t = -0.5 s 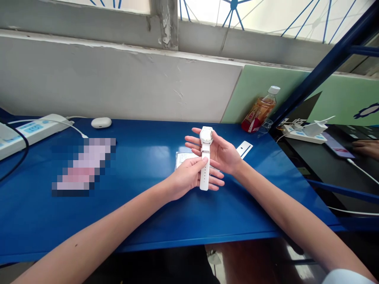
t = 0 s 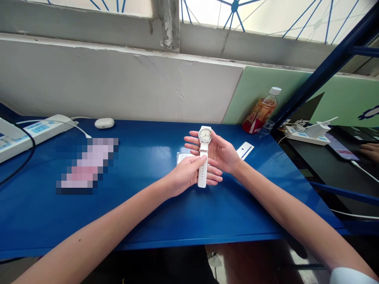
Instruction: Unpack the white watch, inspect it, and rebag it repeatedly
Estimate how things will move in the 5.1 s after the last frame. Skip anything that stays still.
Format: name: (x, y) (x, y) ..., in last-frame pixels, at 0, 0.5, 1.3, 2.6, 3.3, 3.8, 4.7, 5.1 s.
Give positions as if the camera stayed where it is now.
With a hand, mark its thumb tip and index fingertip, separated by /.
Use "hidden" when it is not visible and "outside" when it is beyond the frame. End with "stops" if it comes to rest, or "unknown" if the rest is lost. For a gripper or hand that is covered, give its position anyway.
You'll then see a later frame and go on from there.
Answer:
right hand: (210, 130)/(192, 133) (206, 124)/(187, 128) (210, 123)/(188, 131) (210, 123)/(189, 136) (210, 121)/(188, 136) (209, 124)/(188, 136) (203, 131)/(191, 135) (201, 135)/(191, 131)

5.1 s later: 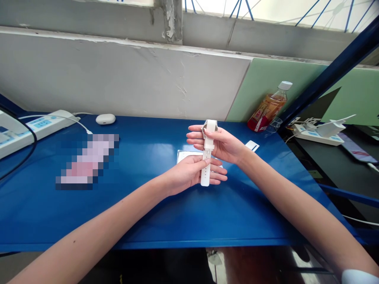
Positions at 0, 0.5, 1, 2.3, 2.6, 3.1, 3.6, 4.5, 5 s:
white wristwatch: (210, 132) (209, 133) (210, 132) (209, 134) (215, 129) (217, 127) (206, 143) (209, 147) (209, 146)
left hand: (214, 159)/(224, 165) (216, 162)/(224, 165) (212, 160)/(222, 164) (213, 162)/(223, 165) (208, 152)/(222, 162) (207, 147)/(215, 148) (219, 155)/(222, 162) (220, 157)/(223, 168) (219, 156)/(223, 166)
right hand: (202, 132)/(192, 128) (204, 128)/(192, 132) (215, 115)/(193, 129) (213, 119)/(193, 132) (218, 112)/(210, 121) (220, 107)/(216, 118) (201, 128)/(191, 137) (218, 109)/(191, 134) (220, 108)/(191, 132)

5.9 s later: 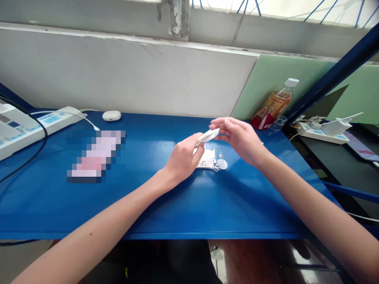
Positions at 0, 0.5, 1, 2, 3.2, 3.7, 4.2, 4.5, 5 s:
white wristwatch: (208, 136) (218, 149) (224, 149) (218, 155) hidden hidden hidden hidden hidden
left hand: (202, 143)/(207, 141) (208, 153)/(216, 143) (201, 169)/(204, 151) (201, 165)/(203, 149) (199, 165)/(200, 149) stops
right hand: (224, 121)/(214, 124) (221, 150)/(218, 145) (230, 148)/(226, 147) (219, 151)/(220, 150) (220, 159)/(208, 159) (219, 163)/(213, 160) (211, 172)/(206, 162) (219, 157)/(214, 150) (214, 164)/(206, 152)

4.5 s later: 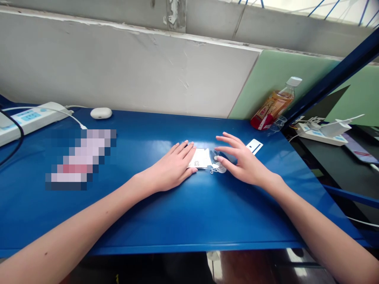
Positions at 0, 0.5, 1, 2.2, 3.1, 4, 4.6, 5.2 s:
white wristwatch: hidden hidden hidden hidden hidden hidden (219, 155) (208, 162)
clear plastic bag with white label: (200, 159) (199, 158) (198, 158) (199, 159) (200, 160) (203, 162) (214, 161) (211, 172)
left hand: (196, 170)/(197, 148) (198, 170)/(198, 149) (197, 169)/(197, 149) (196, 169)/(198, 151) (197, 169)/(200, 152) (198, 170)/(207, 154) (185, 153)/(195, 138) (205, 191)/(207, 154)
right hand: (218, 160)/(213, 152) (213, 167)/(204, 154) (210, 169)/(203, 154) (208, 169)/(201, 157) (209, 164)/(200, 151) (217, 157)/(210, 154) (229, 144)/(225, 147) (215, 151)/(212, 149)

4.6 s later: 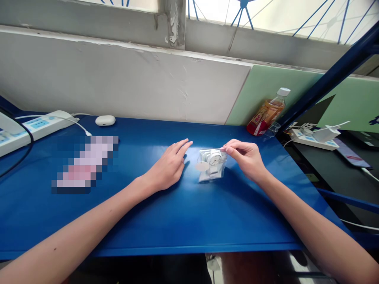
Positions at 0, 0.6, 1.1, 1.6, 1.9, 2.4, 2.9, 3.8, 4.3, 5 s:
white wristwatch: (216, 160) (206, 166) (201, 162) stops
clear plastic bag with white label: (211, 165) (209, 176) (202, 170) stops
left hand: (184, 158)/(193, 144) (203, 195)/(205, 159) (199, 185)/(200, 154) (199, 186)/(199, 154) (199, 186)/(199, 154) (199, 187)/(199, 154) (197, 183)/(198, 153) stops
right hand: (224, 149)/(221, 152) (213, 156)/(210, 154) (208, 184)/(202, 153) (207, 185)/(202, 154) (205, 186)/(204, 153) (206, 190)/(204, 154) (206, 186)/(205, 152) (207, 185)/(205, 152) (207, 184)/(205, 152) (209, 181)/(206, 152)

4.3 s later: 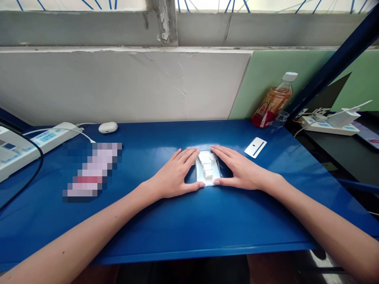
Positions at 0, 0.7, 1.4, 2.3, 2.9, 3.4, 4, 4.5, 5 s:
clear plastic bag with white label: (208, 168) (208, 168) (199, 160) (201, 165) (201, 165) (201, 165) (203, 163) (202, 160) (205, 163)
left hand: (204, 186)/(202, 152) (203, 185)/(201, 151) (195, 175)/(192, 153) (196, 178)/(193, 153) (197, 179)/(193, 154) (197, 179)/(193, 154) (195, 177)/(193, 154) (192, 167)/(194, 157) (193, 170)/(197, 149)
right hand: (214, 183)/(209, 150) (215, 180)/(210, 150) (220, 162)/(215, 157) (218, 177)/(212, 150) (218, 178)/(212, 151) (216, 181)/(209, 153) (219, 178)/(212, 152) (221, 166)/(210, 160) (220, 157)/(217, 153)

